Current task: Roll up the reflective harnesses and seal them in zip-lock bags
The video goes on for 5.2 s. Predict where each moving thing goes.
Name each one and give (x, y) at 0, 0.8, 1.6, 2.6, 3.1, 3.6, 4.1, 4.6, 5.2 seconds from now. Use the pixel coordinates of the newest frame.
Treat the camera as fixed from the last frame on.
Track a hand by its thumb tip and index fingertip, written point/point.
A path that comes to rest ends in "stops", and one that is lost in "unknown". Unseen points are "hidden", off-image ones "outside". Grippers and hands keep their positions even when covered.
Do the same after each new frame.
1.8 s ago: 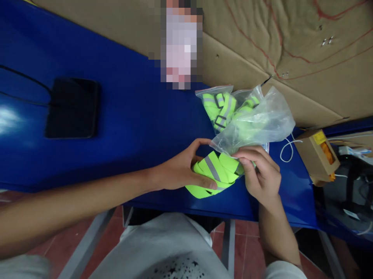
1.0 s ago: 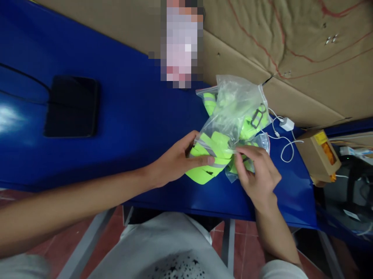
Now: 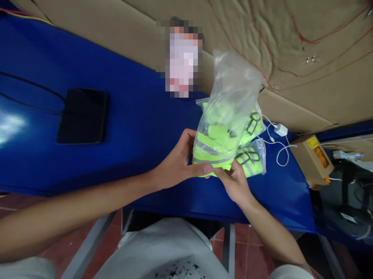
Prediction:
neon yellow reflective harness: (214, 147) (211, 133) (208, 133) (194, 179) (195, 176) (194, 177) (195, 183) (195, 192) (194, 197)
clear zip-lock bag: (227, 110) (212, 121) (208, 134) (195, 173) (196, 170) (195, 170) (196, 177) (195, 186) (194, 192)
left hand: (216, 162)/(204, 143) (217, 157)/(221, 142) (212, 148)/(219, 158) (209, 147)/(205, 154) (200, 137)/(207, 147) (197, 131)/(206, 144) (201, 139)/(210, 152) (208, 165)/(215, 157) (209, 173)/(218, 161)
right hand: (210, 168)/(210, 158) (218, 167)/(217, 151) (222, 173)/(219, 167) (226, 165)/(228, 163) (231, 156)/(229, 152) (230, 159)/(231, 164) (225, 163)/(227, 166) (222, 170)/(223, 171) (220, 174)/(222, 174)

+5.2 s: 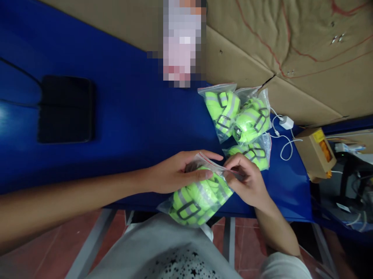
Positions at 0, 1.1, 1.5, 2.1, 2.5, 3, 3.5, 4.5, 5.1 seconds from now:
neon yellow reflective harness: (198, 198) (199, 208) (200, 205) (199, 204) (199, 205) (203, 195) (203, 171) (289, 130) (289, 128)
clear zip-lock bag: (198, 193) (199, 204) (198, 201) (198, 201) (198, 203) (203, 190) (204, 166) (293, 126) (293, 124)
left hand: (214, 174)/(222, 160) (210, 210)/(222, 161) (215, 184)/(221, 163) (212, 165)/(210, 167) (211, 170)/(210, 172) (212, 167)/(205, 168) (210, 157)/(199, 160) (214, 178)/(226, 175) (222, 177)/(247, 163)
right hand: (224, 173)/(227, 174) (214, 178)/(213, 179) (216, 175)/(215, 173) (215, 172)/(215, 168) (213, 177)/(210, 175) (217, 172)/(213, 168) (211, 169)/(211, 153) (302, 129)/(302, 125) (297, 131)/(294, 125)

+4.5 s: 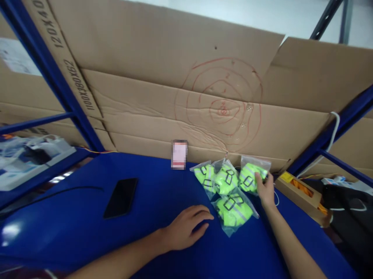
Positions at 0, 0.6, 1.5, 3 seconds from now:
bagged reflective harness: (226, 178) (226, 178) (212, 199) (189, 208)
bagged reflective harness: (234, 210) (234, 210) (237, 234) (235, 198)
left hand: (205, 228)/(213, 222) (216, 231)/(227, 209) (220, 243)/(227, 235) (200, 228)/(200, 216)
right hand: (257, 174)/(262, 172) (257, 177)/(258, 174) (227, 192)/(224, 188) (208, 203)/(207, 206)

